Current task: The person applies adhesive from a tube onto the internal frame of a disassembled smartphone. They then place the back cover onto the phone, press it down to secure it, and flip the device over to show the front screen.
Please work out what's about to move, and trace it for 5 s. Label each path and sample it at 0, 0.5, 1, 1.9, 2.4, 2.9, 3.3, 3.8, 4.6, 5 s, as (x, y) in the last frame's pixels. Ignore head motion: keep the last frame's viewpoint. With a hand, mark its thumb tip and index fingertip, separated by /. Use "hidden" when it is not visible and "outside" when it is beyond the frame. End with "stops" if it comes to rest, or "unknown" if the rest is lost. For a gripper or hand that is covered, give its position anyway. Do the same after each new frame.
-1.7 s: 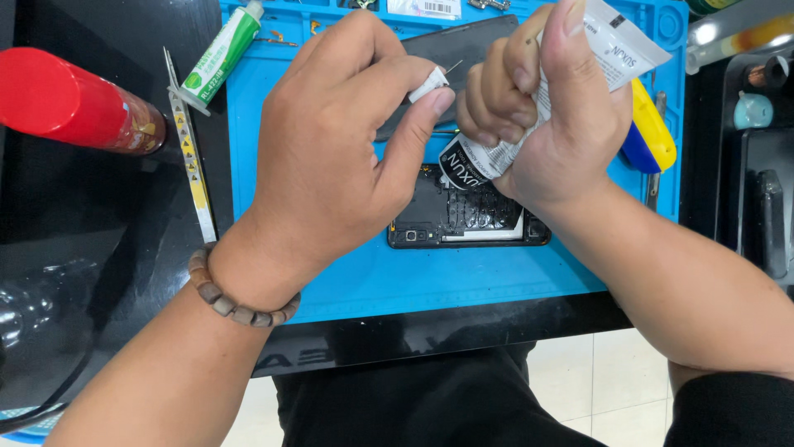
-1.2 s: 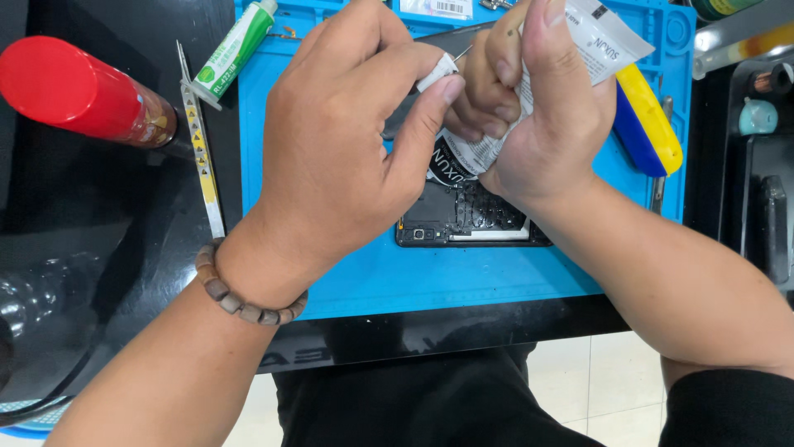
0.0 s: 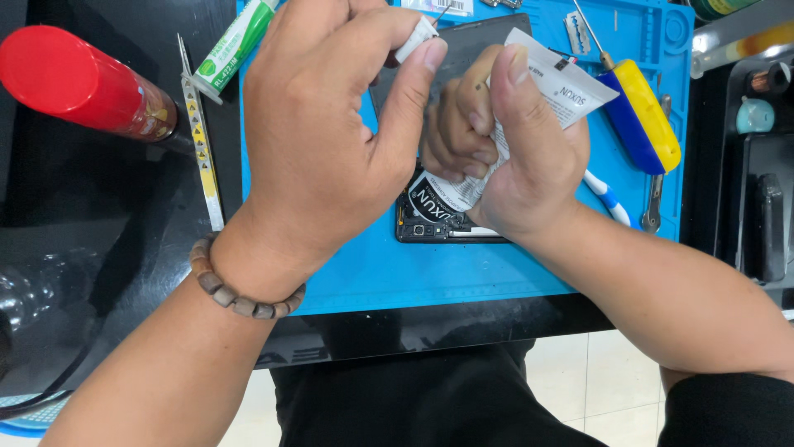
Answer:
black and white adhesive tube: (500, 144) (537, 145) (491, 149) (507, 170) (537, 171) (552, 171) (570, 173) (590, 174) (621, 177) (643, 178)
small white tube cap with pin: (417, 38) (425, 45) (422, 45) (427, 50) (428, 52) (428, 54) (432, 55) (432, 58) stops
left hand: (428, 40)/(419, 52) (437, 49)/(424, 65) (436, 50)/(418, 65) (437, 54)/(427, 70) (438, 55)/(427, 73) (441, 57)/(429, 65) (442, 62)/(427, 71) (446, 63)/(430, 73) stops
right hand: (511, 57)/(480, 128) (557, 68)/(517, 135) (500, 65)/(466, 136) (511, 100)/(483, 164) (546, 101)/(514, 162) (565, 108)/(533, 165) (587, 113)/(551, 169) (612, 110)/(566, 170) (657, 113)/(602, 172) (681, 121)/(620, 173)

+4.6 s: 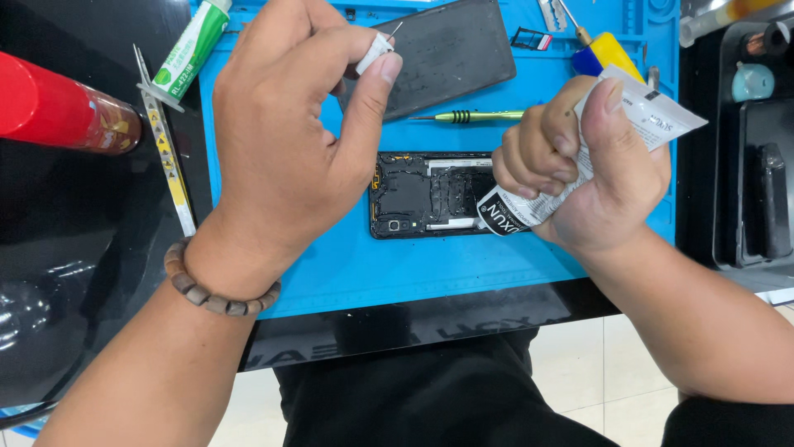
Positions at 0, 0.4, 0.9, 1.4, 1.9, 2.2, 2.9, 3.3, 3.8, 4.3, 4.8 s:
black and white adhesive tube: (581, 159) (604, 159) (630, 162) (661, 165) (675, 161) (668, 154) (672, 142) (676, 119) (672, 82) (664, 76) (660, 76)
right hand: (607, 89)/(564, 155) (635, 96)/(585, 155) (670, 96)/(615, 158) (709, 103)/(645, 161) (727, 100)/(658, 158) (715, 94)/(648, 151) (736, 79)/(655, 136) (743, 54)/(658, 115) (725, 16)/(657, 71) (708, 8)/(646, 61) (702, 5)/(641, 62)

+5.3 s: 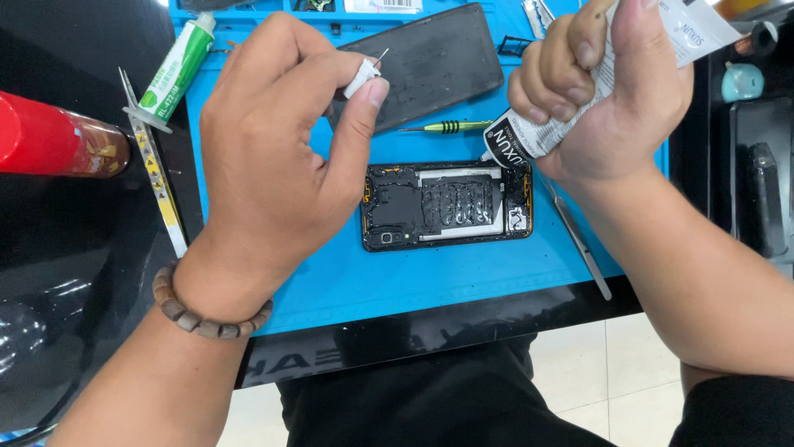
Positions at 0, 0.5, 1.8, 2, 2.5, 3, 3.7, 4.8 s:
black and white adhesive tube: (603, 82) (563, 91) (606, 104) (611, 108) (613, 135) (589, 159) (524, 159) (459, 150)
left hand: (373, 79)/(366, 83) (376, 82)/(365, 87) (377, 83)/(364, 90) (377, 83)/(364, 90) (378, 83)/(365, 93) (382, 90)/(371, 91) (381, 88)/(365, 94) (353, 70)/(356, 32)
right hand: (637, 7)/(587, 65) (593, 9)/(546, 74) (643, 28)/(590, 90) (655, 29)/(597, 93) (650, 63)/(596, 123) (610, 93)/(571, 149) (529, 93)/(509, 150) (452, 80)/(444, 142)

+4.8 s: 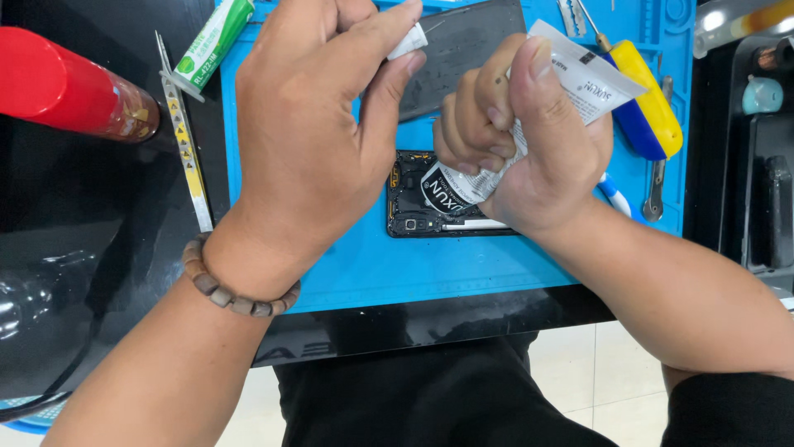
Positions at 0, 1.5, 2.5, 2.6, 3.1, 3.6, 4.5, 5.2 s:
black and white adhesive tube: (519, 129) (509, 93) (477, 86) (475, 86) (471, 64) (508, 69) (515, 54) (531, 132)
small white tube cap with pin: (407, 42) (360, 0) (360, 1) (362, 1) (361, 3) (370, 10) (375, 14) (381, 19)
left hand: (406, 47)/(416, 7) (354, 14)/(365, 7) (369, 15)/outside (368, 13)/outside (366, 13)/outside (376, 22)/outside (381, 18)/(375, 8) (387, 25)/(377, 13)
right hand: (528, 54)/(498, 123) (515, 10)/(487, 83) outside/(451, 74) outside/(445, 76) outside/(445, 50) outside/(483, 61) outside/(488, 43) (537, 52)/(505, 125)

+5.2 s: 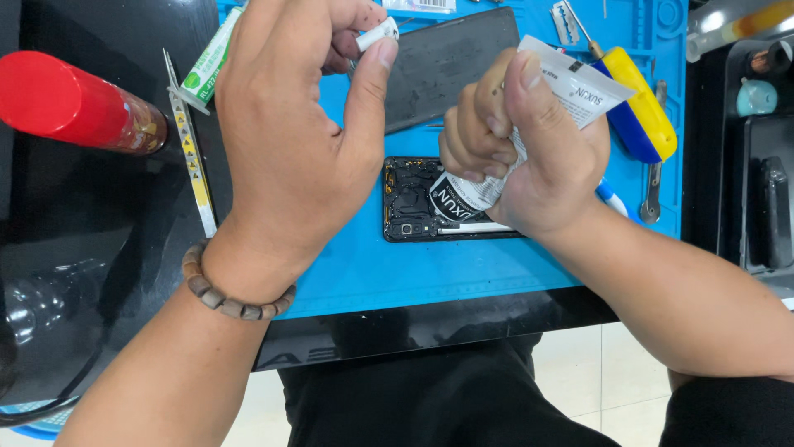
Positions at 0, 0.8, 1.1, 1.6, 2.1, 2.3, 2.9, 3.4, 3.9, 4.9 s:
black and white adhesive tube: (521, 139) (532, 169) (544, 170) (574, 174) (609, 175) (625, 175) (664, 177) (747, 146) outside (696, 84)
small white tube cap with pin: (377, 35) (379, 38) (382, 41) (384, 43) (387, 44) (388, 45) (392, 49) (420, 62) (521, 44) (538, 114)
left hand: (383, 41)/(373, 30) (389, 41)/(379, 33) (389, 44)/(382, 35) (391, 45)/(385, 35) (394, 44)/(389, 40) (396, 45)/(392, 42) (401, 49)/(398, 47) (419, 60)/(411, 83) (551, 47)/(538, 36) (543, 120)/(536, 112)
right hand: (523, 65)/(497, 132) (532, 106)/(506, 162) (546, 110)/(521, 166) (583, 115)/(552, 171) (627, 114)/(587, 171) (652, 115)/(602, 173) (704, 116)/(644, 171) outside/(761, 112) outside (723, 64)/(664, 57)

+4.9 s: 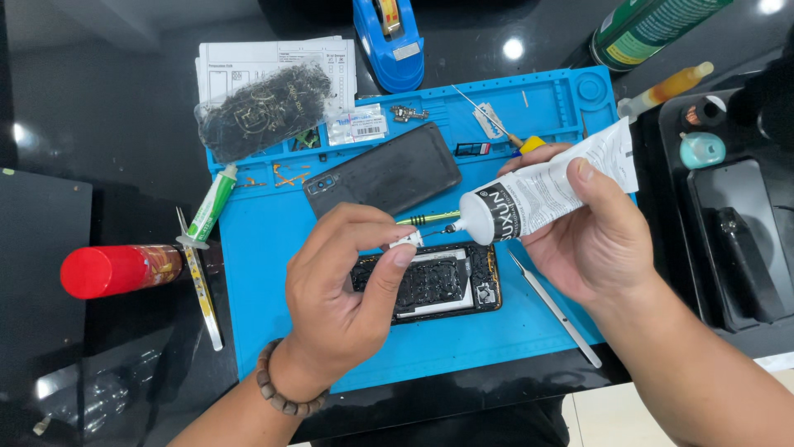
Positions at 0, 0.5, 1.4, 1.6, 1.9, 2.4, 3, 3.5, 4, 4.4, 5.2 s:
black and white adhesive tube: (552, 189) (551, 190) (557, 217) (561, 217) (572, 215) (683, 180) (627, 172) (622, 198) stops
small white tube cap with pin: (407, 241) (411, 242) (421, 254) (420, 259) (427, 255) (515, 137) (597, 102) (596, 116) stops
phone back cover, blue outside and dark inside: (382, 178) (382, 178) (382, 178) (382, 178) (382, 178) (382, 178) (387, 178) (410, 186) (416, 307) (433, 287) (409, 329)
left hand: (404, 249)/(409, 237) (409, 250)/(414, 238) (414, 252)/(409, 275) (428, 264)/(419, 272) (428, 264)/(418, 242) (373, 209)/(333, 136) (349, 194)/(344, 176) (342, 210)/(347, 220) (377, 348)/(384, 351) (310, 366)/(301, 296) (344, 368)/(351, 331)
right hand: (571, 170)/(534, 163) (573, 167)/(533, 164) (557, 219)/(531, 186) (558, 222)/(533, 190) (584, 217)/(552, 183) (707, 199)/(682, 127) (618, 194)/(599, 148) (682, 261)/(625, 174) (451, 360)/(425, 268) (457, 341)/(445, 259) (524, 323)/(493, 316)

